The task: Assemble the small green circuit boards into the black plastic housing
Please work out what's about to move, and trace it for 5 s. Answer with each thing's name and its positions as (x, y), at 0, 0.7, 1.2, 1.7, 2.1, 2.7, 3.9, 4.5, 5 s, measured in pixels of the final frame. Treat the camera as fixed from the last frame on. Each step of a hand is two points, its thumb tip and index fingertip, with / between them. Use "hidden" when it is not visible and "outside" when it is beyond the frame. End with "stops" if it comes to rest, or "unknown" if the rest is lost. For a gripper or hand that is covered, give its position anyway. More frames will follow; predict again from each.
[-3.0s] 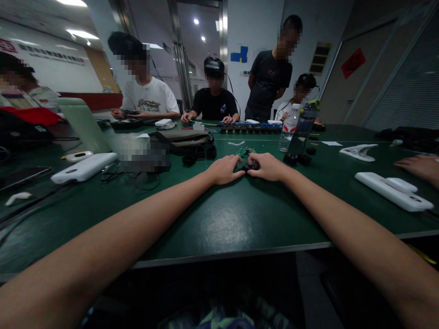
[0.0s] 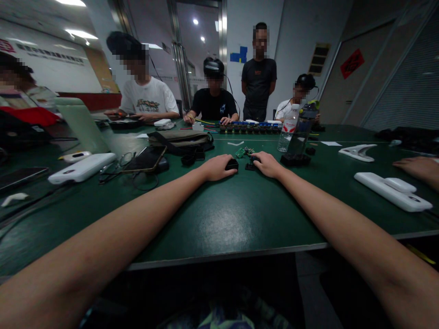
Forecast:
right hand: (254, 161)/(249, 156) (259, 162)/(253, 158) (252, 164)/(249, 155) (249, 166)/(248, 163) (244, 169)/(240, 158) (246, 165)/(246, 154) (252, 162)/(245, 157) (248, 167)/(245, 160) (249, 169)/(248, 163)

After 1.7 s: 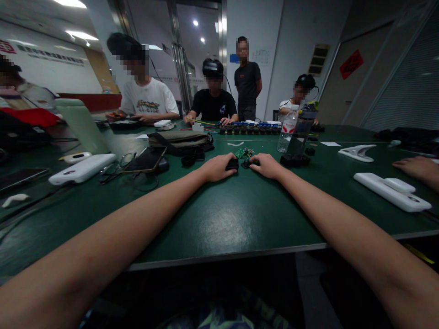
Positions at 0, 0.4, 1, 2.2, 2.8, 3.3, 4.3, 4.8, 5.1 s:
right hand: (249, 167)/(247, 164) (243, 169)/(240, 159) (246, 165)/(246, 154) (252, 163)/(244, 158) (248, 168)/(244, 161) (249, 170)/(248, 163) stops

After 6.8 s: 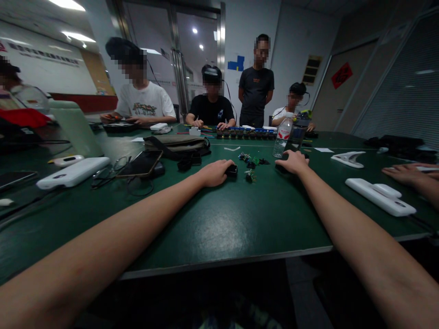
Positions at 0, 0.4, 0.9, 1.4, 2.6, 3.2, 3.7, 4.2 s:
right hand: (275, 161)/(283, 154) (280, 166)/(290, 162) (259, 166)/(258, 158) (257, 166)/(259, 159) (265, 168)/(264, 165) (259, 168)/(256, 171) (251, 167)/(247, 161) (252, 166)/(250, 163)

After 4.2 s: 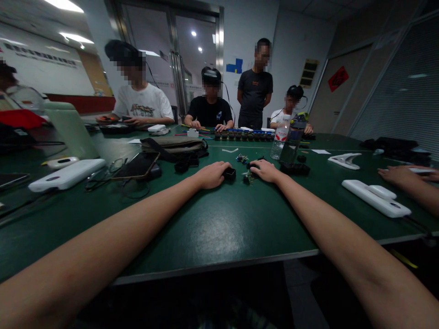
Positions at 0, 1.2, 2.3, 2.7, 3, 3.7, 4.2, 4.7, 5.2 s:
right hand: (250, 168)/(248, 165) (251, 168)/(248, 163) (261, 167)/(259, 155) (256, 164)/(253, 157) (256, 164)/(255, 159) (253, 160)/(255, 157) (236, 172)/(242, 178) (237, 167)/(245, 177) (237, 174)/(239, 174)

